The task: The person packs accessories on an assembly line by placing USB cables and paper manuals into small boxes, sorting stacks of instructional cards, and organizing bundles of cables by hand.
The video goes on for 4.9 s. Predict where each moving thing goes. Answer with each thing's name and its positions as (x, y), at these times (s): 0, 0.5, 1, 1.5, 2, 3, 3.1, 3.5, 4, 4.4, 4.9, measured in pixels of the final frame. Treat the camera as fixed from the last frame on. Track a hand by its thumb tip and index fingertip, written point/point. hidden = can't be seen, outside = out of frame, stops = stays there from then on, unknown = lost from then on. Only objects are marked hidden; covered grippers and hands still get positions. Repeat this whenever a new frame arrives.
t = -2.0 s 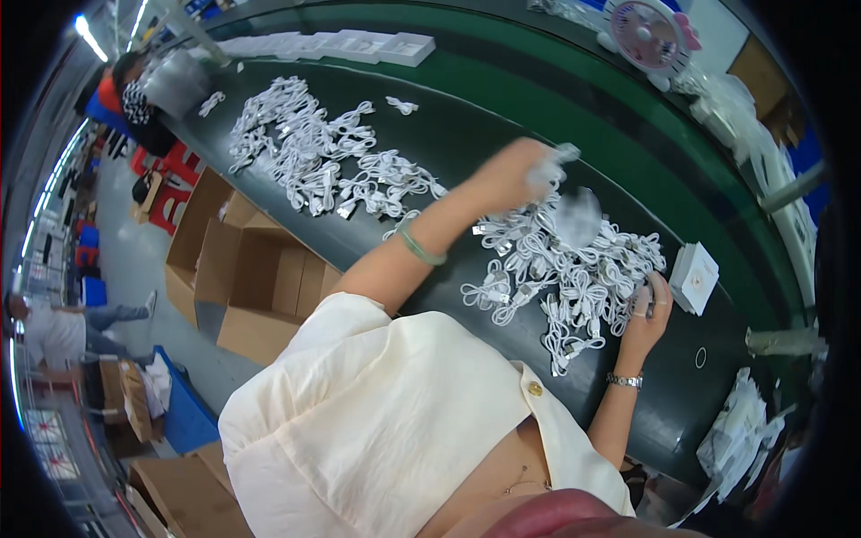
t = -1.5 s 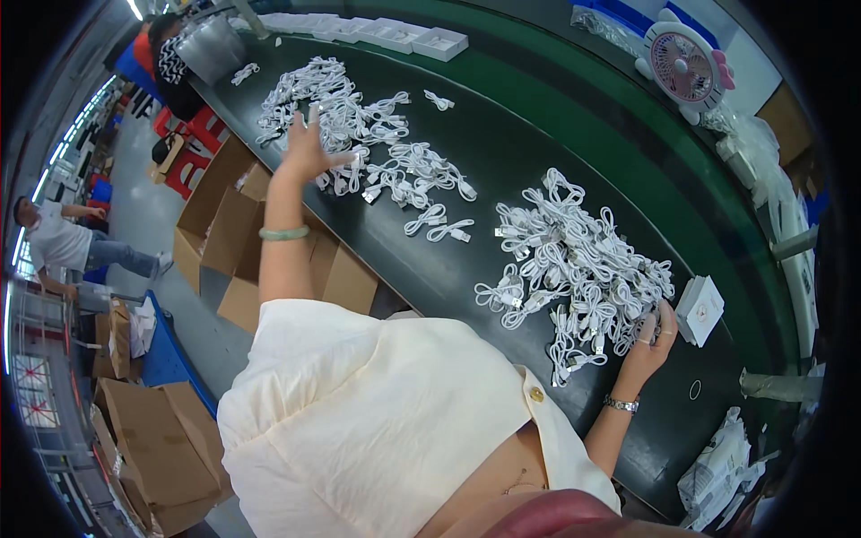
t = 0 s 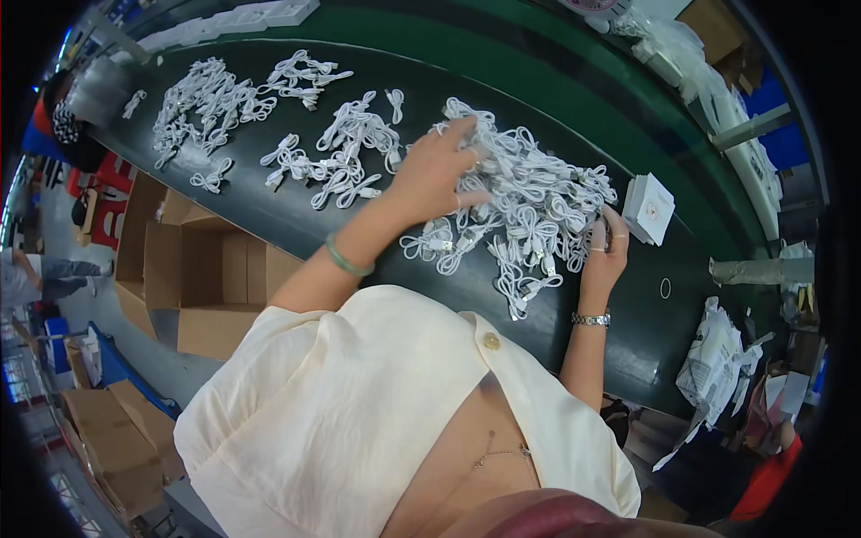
bunch of white USB cables: (304, 77) (304, 77) (318, 77) (344, 75) (482, 137) hidden hidden hidden hidden hidden hidden
bunch of white USB cables: (357, 130) (357, 130) (357, 130) (357, 130) (357, 130) (387, 82) (427, 72) (525, 151) hidden hidden hidden
thin stack of white manuals: hidden hidden hidden hidden hidden hidden hidden hidden hidden (658, 195) (689, 200)
left hand: (482, 190)/(486, 156) (420, 132)/(415, 88) (302, 106)/(317, 53) (345, 93)/(343, 82) (458, 161)/(479, 111) (392, 100)/(382, 89) (438, 96)/(429, 77) (521, 214)/(554, 156) (593, 246)/(622, 212) (625, 242)/(638, 226) (619, 193)/(626, 192)
right hand: (600, 224)/(605, 208) (600, 226)/(604, 210) (597, 225)/(603, 209) (594, 223)/(601, 208) (594, 227)/(600, 213) (530, 245)/(538, 229) (559, 224)/(572, 208) (634, 213)/(648, 203) (632, 201)/(675, 196) (640, 206)/(680, 203) (673, 201)/(705, 210)

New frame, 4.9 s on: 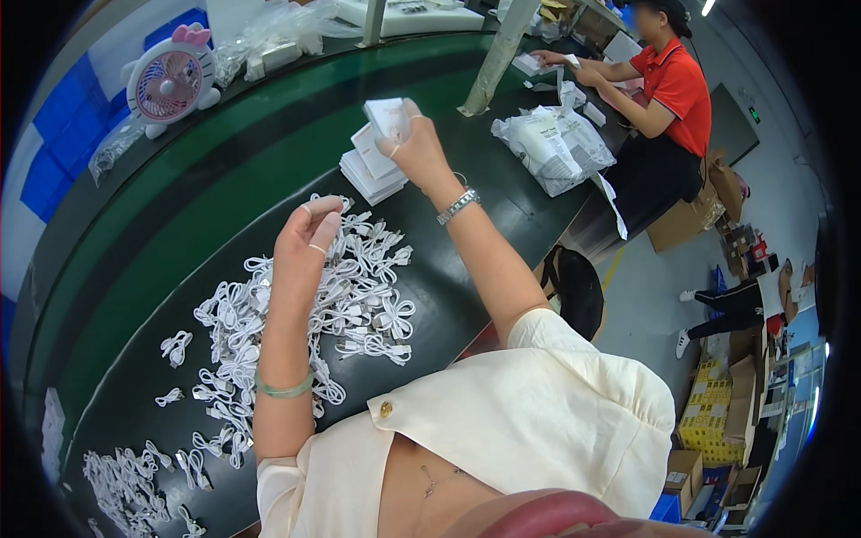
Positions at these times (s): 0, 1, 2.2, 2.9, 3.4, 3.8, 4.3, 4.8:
thin stack of white manuals: (387, 121) (298, 151) (250, 227) (213, 240) (226, 236) (247, 231) (258, 234) (266, 250)
white folded manual: hidden hidden (257, 214) (257, 214) (253, 224) (171, 235) (188, 260) hidden
left hand: (334, 216)/(338, 203) (220, 214)/(268, 193) (232, 212)/(246, 192) (189, 222)/(201, 211) (209, 216)/(218, 206) (190, 216)/(242, 197) (249, 211)/(267, 197) (269, 237)/(274, 217)
right hand: (378, 142)/(407, 105) (337, 145)/(315, 111) (282, 203)/(279, 152) (292, 175)/(301, 147) (295, 211)/(302, 186) (305, 146)/(297, 133) (290, 269)/(245, 182) (291, 279)/(235, 209)

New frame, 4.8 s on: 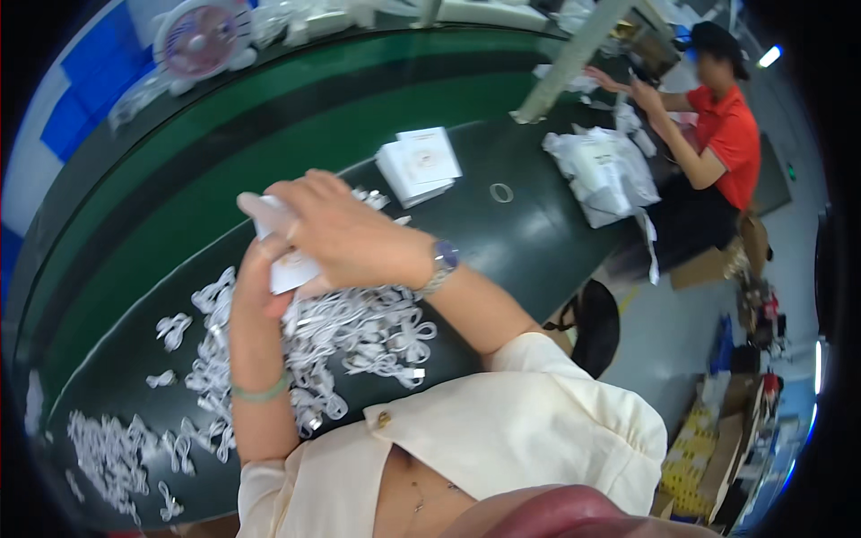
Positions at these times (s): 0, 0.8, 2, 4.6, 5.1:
thin stack of white manuals: (284, 246) (296, 221) (292, 222) (296, 223) (302, 229)
left hand: (290, 233)/(298, 206) (294, 206)/(314, 191) (290, 204)/(310, 192) (297, 209)/(316, 196) (305, 227)/(323, 201)
right hand: (308, 282)/(253, 199) (731, 445)/(780, 413) unknown

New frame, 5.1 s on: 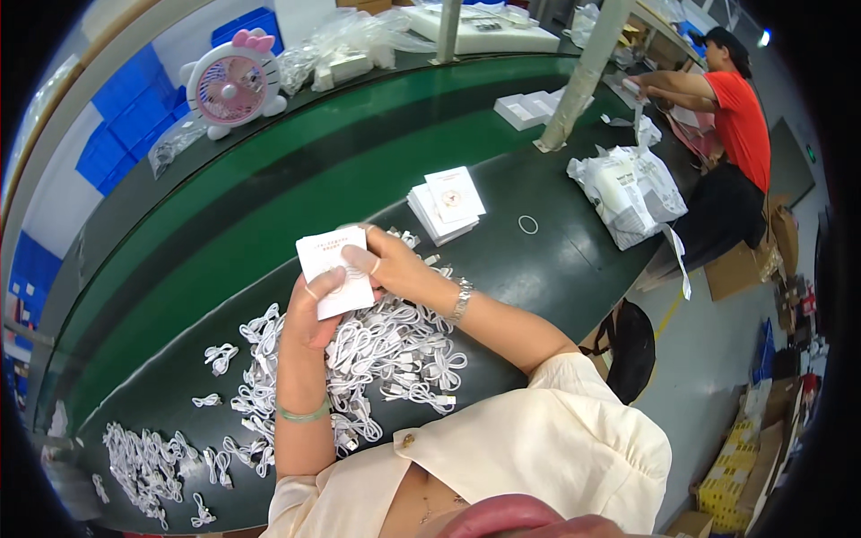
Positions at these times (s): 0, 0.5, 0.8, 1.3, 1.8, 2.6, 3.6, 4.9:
right hand: (345, 258)/(343, 239) (348, 252)/(343, 233) (349, 256)/(347, 234) (350, 257)/(347, 233) (350, 259)/(348, 232) (352, 261)/(349, 220) (354, 255)/(348, 239) (391, 255)/(382, 231)

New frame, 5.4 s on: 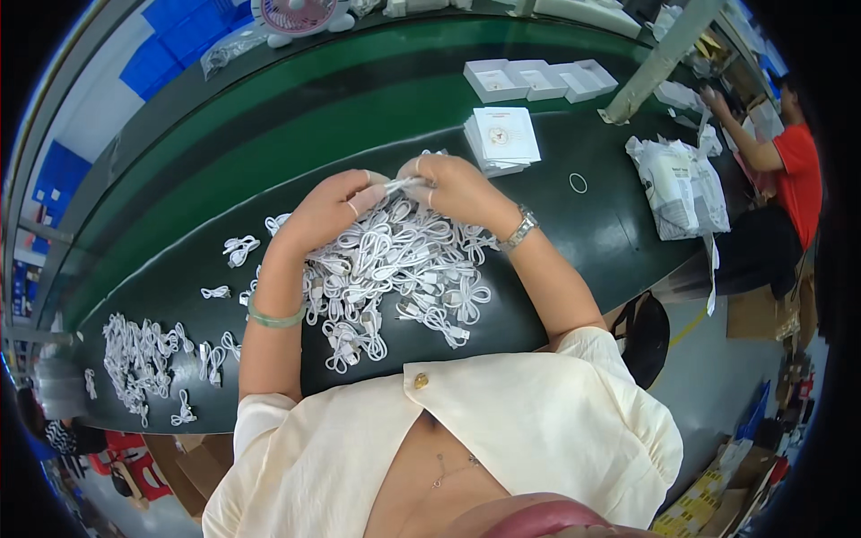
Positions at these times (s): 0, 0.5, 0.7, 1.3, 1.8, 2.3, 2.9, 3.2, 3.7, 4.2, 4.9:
tall stack of white manuals: (502, 140) (502, 140) (502, 140) (502, 140) (502, 140) (502, 140) (527, 136) (584, 141) stops
coiled white USB cable: (402, 184) (417, 139) (416, 134) (401, 153) (434, 64) (360, 92) stops
coiled white USB cable: hidden hidden hidden hidden hidden hidden hidden hidden (459, 172) (454, 88) (407, 92)
coiled white USB cable: hidden hidden hidden hidden hidden hidden hidden hidden (433, 162) (397, 121) (395, 115)
left hand: (380, 195)/(386, 187) (409, 131)/(404, 135) (420, 131)/(412, 137) (420, 146)/(417, 147) (385, 126)/(392, 122) (394, 131)/(403, 131) (389, 136)/(397, 134) (400, 139)/(408, 137) (434, 169)/(425, 161) (395, 128)/(395, 126) (397, 128)/(399, 122)
right hand: (414, 196)/(408, 178) (419, 158)/(427, 126) (431, 155)/(429, 132) (427, 157)/(424, 159) (460, 65)/(467, 67) (484, 79)/(484, 71) (468, 132)/(480, 123) (530, 127)/(540, 120) (470, 177)/(465, 164) (467, 92)/(470, 90) (395, 102)/(397, 97)

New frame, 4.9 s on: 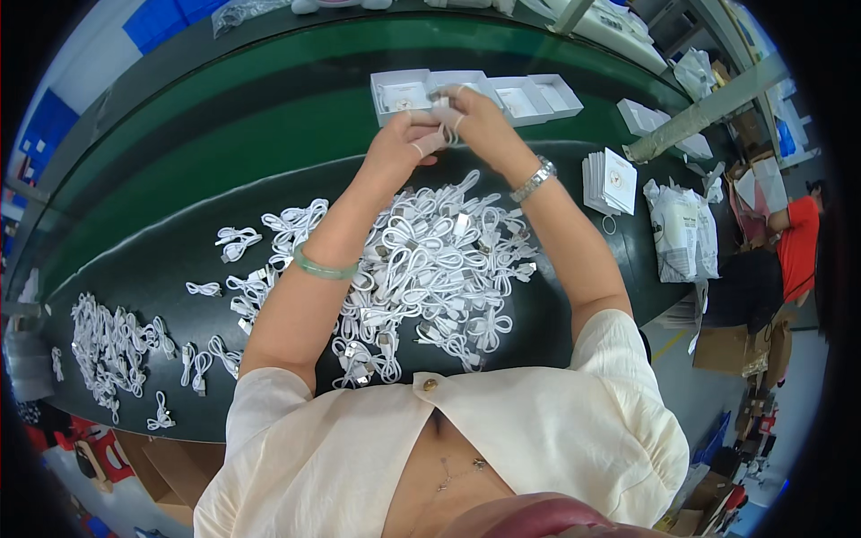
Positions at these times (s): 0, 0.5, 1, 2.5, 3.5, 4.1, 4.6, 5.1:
coiled white USB cable: (463, 101) (423, 100) stops
coiled white USB cable: (447, 124) (500, 91) (478, 98) (347, 104) stops
coiled white USB cable: hidden hidden hidden (494, 100) (444, 126) (434, 139) (435, 88) (409, 98)
coiled white USB cable: hidden hidden hidden (434, 149) (404, 121) (388, 114) (391, 135) (406, 133)
left hand: (437, 135)/(437, 128) (433, 140)/(437, 135) (435, 142)/(438, 139) (442, 144)/(439, 149) (430, 114)/(431, 106) (417, 107)/(411, 106) (399, 110)/(400, 120) (412, 136)/(406, 130)
right hand: (439, 106)/(438, 98) (499, 88)/(503, 86) (477, 94)/(470, 90) (497, 93)/(499, 92) (449, 130)/(441, 114) (423, 132)/(419, 133) (441, 91)/(445, 92) (450, 170)/(443, 156)

